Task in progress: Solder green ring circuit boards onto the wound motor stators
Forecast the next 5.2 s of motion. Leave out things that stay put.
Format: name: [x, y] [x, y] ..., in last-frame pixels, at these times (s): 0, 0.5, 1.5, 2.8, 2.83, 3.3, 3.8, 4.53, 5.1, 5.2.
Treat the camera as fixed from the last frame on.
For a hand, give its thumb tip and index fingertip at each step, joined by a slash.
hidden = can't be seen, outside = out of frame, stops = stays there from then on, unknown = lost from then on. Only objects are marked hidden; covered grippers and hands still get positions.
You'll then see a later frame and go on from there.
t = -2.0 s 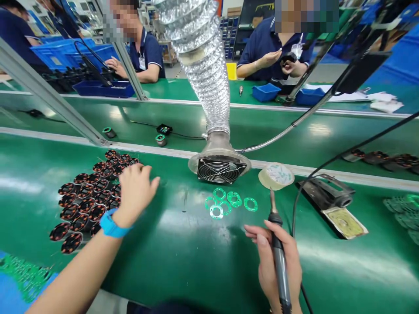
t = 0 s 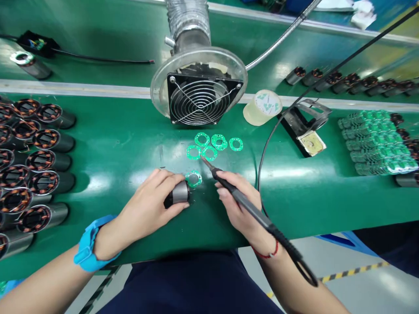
soldering iron: [239, 197] [261, 208] [262, 213] [223, 201] [225, 199] [209, 189] [201, 191] [217, 205] [233, 216] [231, 211]
green ring circuit board: [194, 180] [194, 180] [194, 180] [198, 182] [198, 180] [189, 185] stops
left hand: [185, 197]/[185, 181] [191, 191]/[188, 176] [191, 190]/[187, 176] [188, 196]/[185, 180] [188, 197]/[184, 180] [177, 195]/[183, 181] [171, 185]/[173, 193] [172, 180]/[173, 187] stops
right hand: [217, 186]/[214, 175] [230, 195]/[228, 195] [228, 198]/[227, 200] [203, 190]/[208, 172] [204, 187]/[211, 171] [189, 188]/[188, 168] [185, 196]/[178, 178] [200, 193]/[192, 177] [213, 211]/[198, 194] [209, 203]/[199, 183]

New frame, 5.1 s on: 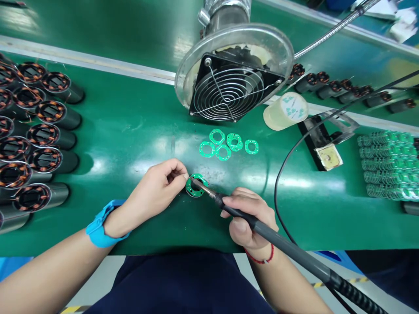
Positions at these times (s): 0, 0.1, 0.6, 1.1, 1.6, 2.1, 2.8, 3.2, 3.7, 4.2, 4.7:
soldering iron: [262, 229] [259, 223] [216, 191] [213, 194] [215, 209] [263, 231] [211, 201] [214, 188] [237, 210] [262, 230] [213, 196]
right hand: [236, 219]/[220, 198] [230, 209]/[223, 186] [199, 191]/[193, 170] [192, 195]/[191, 171] [200, 193]/[191, 183] [235, 220]/[221, 202] [202, 195]/[189, 177] [193, 189]/[192, 169] [218, 204]/[215, 177] [238, 223]/[221, 205] [197, 193]/[191, 174]

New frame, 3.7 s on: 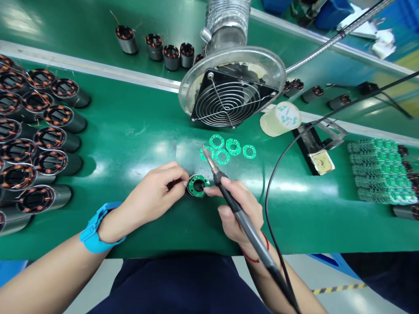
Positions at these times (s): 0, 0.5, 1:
soldering iron: [237, 211] [260, 229] [213, 199]
right hand: [219, 206]/[216, 179] [238, 223]/[221, 206] [198, 196]/[193, 177]

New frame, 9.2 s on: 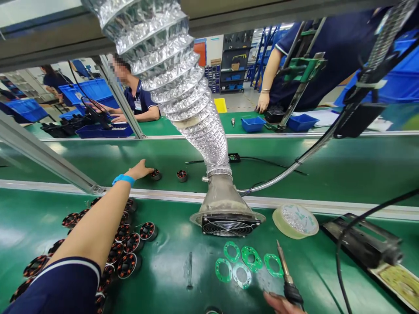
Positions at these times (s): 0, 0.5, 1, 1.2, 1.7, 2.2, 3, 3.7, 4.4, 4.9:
wound motor stator: [213, 311] [213, 311] [213, 311] [213, 311] [213, 311] outside outside outside outside outside
wound motor stator: [155, 175] [177, 180] [172, 180] [162, 193] hidden hidden hidden hidden hidden hidden
left hand: [156, 168]/[152, 164] [174, 180]/[176, 162] [177, 178]/[175, 172] [164, 194]/[166, 185] [154, 272]/[158, 243] outside outside/[245, 302] outside outside outside

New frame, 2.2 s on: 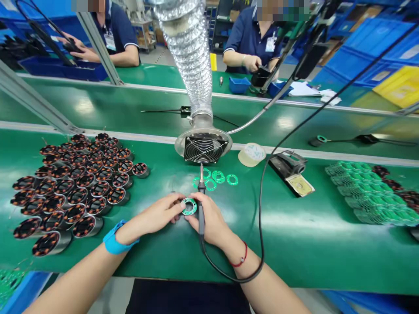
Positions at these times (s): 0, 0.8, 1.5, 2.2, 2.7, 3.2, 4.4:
soldering iron: [201, 209] [226, 201] [229, 214] [224, 198] [216, 213] [229, 213] [225, 213]
wound motor stator: [189, 208] [201, 204] [198, 213] [195, 201] [197, 213] [198, 213] [196, 218]
green ring circuit board: [189, 207] [203, 199] [201, 210] [197, 207] [198, 209] [198, 209] [196, 214]
left hand: [186, 203]/[189, 202] [206, 194]/[211, 187] [206, 207]/[215, 201] [186, 200]/[196, 181] [198, 201]/[202, 199] [203, 206]/[210, 207] [199, 205]/[203, 205]
right hand: [187, 214]/[187, 195] [207, 208]/[217, 183] [213, 208]/[215, 191] [204, 198]/[208, 188] [196, 220]/[203, 191] [212, 203]/[213, 191] [207, 204]/[208, 188]

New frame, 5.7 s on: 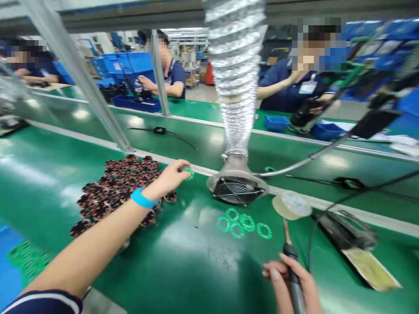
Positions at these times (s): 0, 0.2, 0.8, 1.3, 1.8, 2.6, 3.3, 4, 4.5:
soldering iron: [295, 281] [300, 287] [304, 287] [271, 277] [243, 251] [271, 305] outside outside [253, 299]
wound motor stator: [187, 175] [205, 157] hidden hidden hidden hidden [213, 171] stops
green ring circuit board: [189, 174] [206, 154] hidden hidden hidden hidden [213, 169] stops
wound motor stator: [170, 196] [170, 196] [170, 196] [175, 200] [208, 252] [209, 247] [211, 250] stops
green ring circuit board: [237, 230] [237, 230] [237, 230] [237, 230] [236, 242] [229, 251] stops
left hand: [192, 173]/[193, 166] [206, 152]/[204, 152] [216, 158]/[215, 158] [174, 203]/[175, 200] [209, 260]/[214, 245] [212, 257]/[219, 243] [216, 259]/[221, 245] stops
right hand: [277, 267]/[280, 256] [278, 266]/[278, 255] [284, 270]/[280, 256] [253, 260]/[253, 250] [237, 253]/[232, 235] [252, 280]/[246, 260] [259, 296]/[254, 293] [259, 306]/[256, 298] [240, 279]/[233, 259]

